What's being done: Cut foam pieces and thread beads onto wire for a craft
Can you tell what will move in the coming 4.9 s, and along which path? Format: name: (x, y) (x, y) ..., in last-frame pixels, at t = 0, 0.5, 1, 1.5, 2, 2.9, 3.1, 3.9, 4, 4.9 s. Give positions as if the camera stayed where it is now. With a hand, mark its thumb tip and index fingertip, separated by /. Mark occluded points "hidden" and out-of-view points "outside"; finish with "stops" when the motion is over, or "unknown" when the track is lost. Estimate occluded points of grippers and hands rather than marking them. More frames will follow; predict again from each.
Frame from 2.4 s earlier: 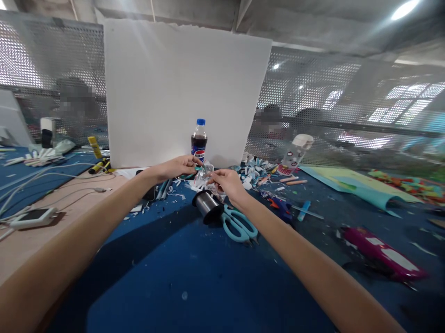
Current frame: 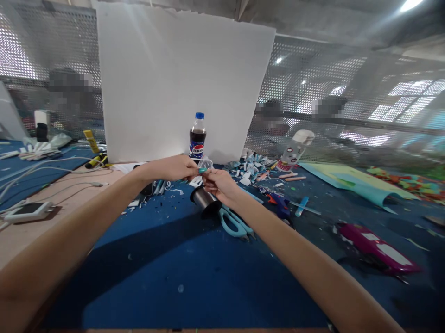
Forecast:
thin wire with small clear beads: (203, 173) (197, 171) (195, 173) (185, 185) (183, 182) (189, 168) (189, 169) (188, 188) (186, 189) (197, 156)
left hand: (197, 174)/(187, 180) (190, 141)/(177, 153) (172, 118)/(165, 132) (169, 106)/(161, 127) (167, 108)/(159, 124) (171, 107)/(161, 127) (168, 106)/(158, 123) (151, 106)/(146, 111) (153, 106)/(148, 113) (196, 159)/(184, 170)
right hand: (200, 174)/(204, 177) (202, 172)/(201, 173) (204, 168)/(200, 174) (188, 190)/(185, 188) (185, 184)/(180, 188) (191, 170)/(188, 179) (191, 172)/(190, 179) (189, 189)/(196, 194) (188, 192)/(191, 191) (201, 170)/(193, 157)

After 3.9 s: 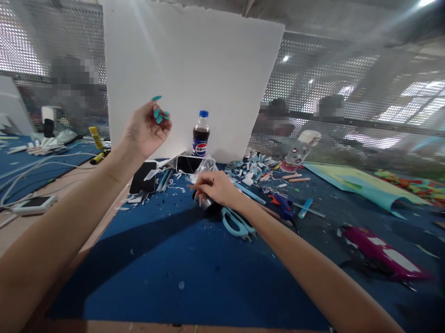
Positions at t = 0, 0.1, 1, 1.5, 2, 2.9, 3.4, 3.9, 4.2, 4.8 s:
thin wire with small clear beads: (191, 186) (189, 187) (201, 155) (209, 151) (211, 152) (211, 153) (207, 162) (203, 164) (202, 163) (206, 159)
left hand: (155, 103)/(151, 108) (158, 103)/(153, 110) (199, 157)/(188, 168) (200, 135)/(203, 146) (205, 142)/(213, 152) (203, 152)/(205, 146) (204, 156)/(209, 147) (205, 158)/(212, 150) (203, 158)/(210, 150) (207, 161)/(212, 154)
right hand: (192, 187)/(199, 192) (191, 190)/(194, 189) (205, 168)/(196, 155) (212, 153)/(209, 163) (214, 151)/(213, 161) (215, 156)/(211, 159) (203, 165)/(199, 177) (201, 168)/(196, 177) (202, 166)/(196, 173) (208, 160)/(204, 171)

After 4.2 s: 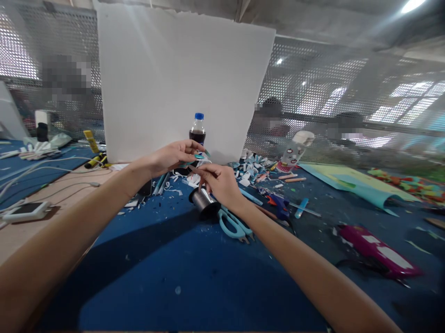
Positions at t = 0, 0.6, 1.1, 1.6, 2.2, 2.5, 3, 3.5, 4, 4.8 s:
thin wire with small clear beads: (197, 166) (201, 161) (204, 156) (201, 163) (198, 161) (198, 160) (198, 162) (197, 160) (197, 162) (195, 164)
left hand: (198, 160)/(205, 152) (202, 163)/(207, 156) (201, 148)/(199, 152) (200, 157)/(196, 164) (196, 151)/(192, 158) (196, 152)/(191, 158) (197, 154)/(189, 162) (195, 152)/(188, 159) (195, 149)/(187, 156) (191, 142)/(183, 151)
right hand: (197, 168)/(191, 175) (203, 162)/(199, 173) (204, 163)/(205, 176) (200, 165)/(198, 177) (203, 168)/(195, 165) (213, 163)/(200, 165) (198, 170)/(203, 167) (209, 165)/(201, 162) (210, 160)/(200, 173) (205, 164)/(197, 177)

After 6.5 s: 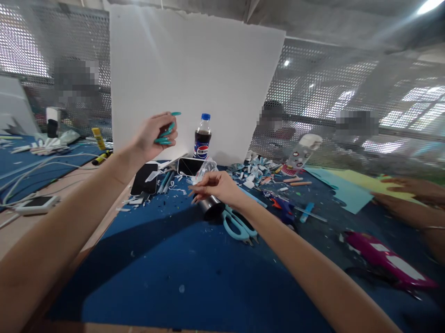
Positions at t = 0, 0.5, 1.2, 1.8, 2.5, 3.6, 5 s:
thin wire with small clear beads: (191, 187) (196, 193) (210, 160) stops
left hand: (177, 120)/(166, 125) (187, 134)/(178, 141) (187, 128)/(179, 136) (197, 163)/(187, 165) (200, 137)/(200, 145) (211, 156)/(210, 153) (205, 160)/(213, 151)
right hand: (194, 189)/(200, 189) (200, 194)/(206, 192) (217, 154)/(210, 171) (218, 157)/(208, 152) (212, 158)/(210, 177) (217, 155)/(211, 167) (214, 160)/(215, 170)

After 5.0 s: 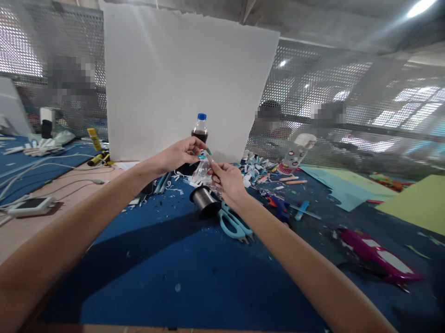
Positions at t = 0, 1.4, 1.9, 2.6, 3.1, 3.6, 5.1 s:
thin wire with small clear beads: (208, 157) (206, 161) (202, 162) (200, 165) (203, 162) (204, 160) (187, 182)
left hand: (201, 160)/(208, 151) (202, 156)/(210, 146) (201, 158)/(211, 147) (205, 154)/(208, 154) (206, 158)/(195, 166) (204, 149)/(191, 161) (191, 129)/(184, 143)
right hand: (210, 160)/(211, 169) (206, 161)/(209, 168) (204, 166)/(202, 173) (199, 167)/(199, 176) (204, 162)/(207, 173) (206, 162)/(200, 170) (189, 183)/(192, 187)

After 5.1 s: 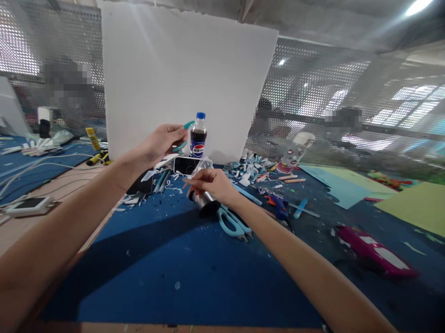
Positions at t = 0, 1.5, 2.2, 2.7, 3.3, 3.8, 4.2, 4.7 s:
thin wire with small clear beads: (186, 180) (203, 168) (191, 186) (195, 188) (192, 186) (195, 179) stops
left hand: (190, 128)/(183, 142) (197, 159)/(199, 163) (189, 194)/(190, 205) unknown
right hand: (188, 182)/(191, 186) (201, 166)/(203, 177) (191, 187)/(203, 197) (197, 189)/(202, 197) (196, 186)/(202, 195) (199, 179)/(205, 191) (199, 179)/(205, 191) (199, 175)/(204, 191)

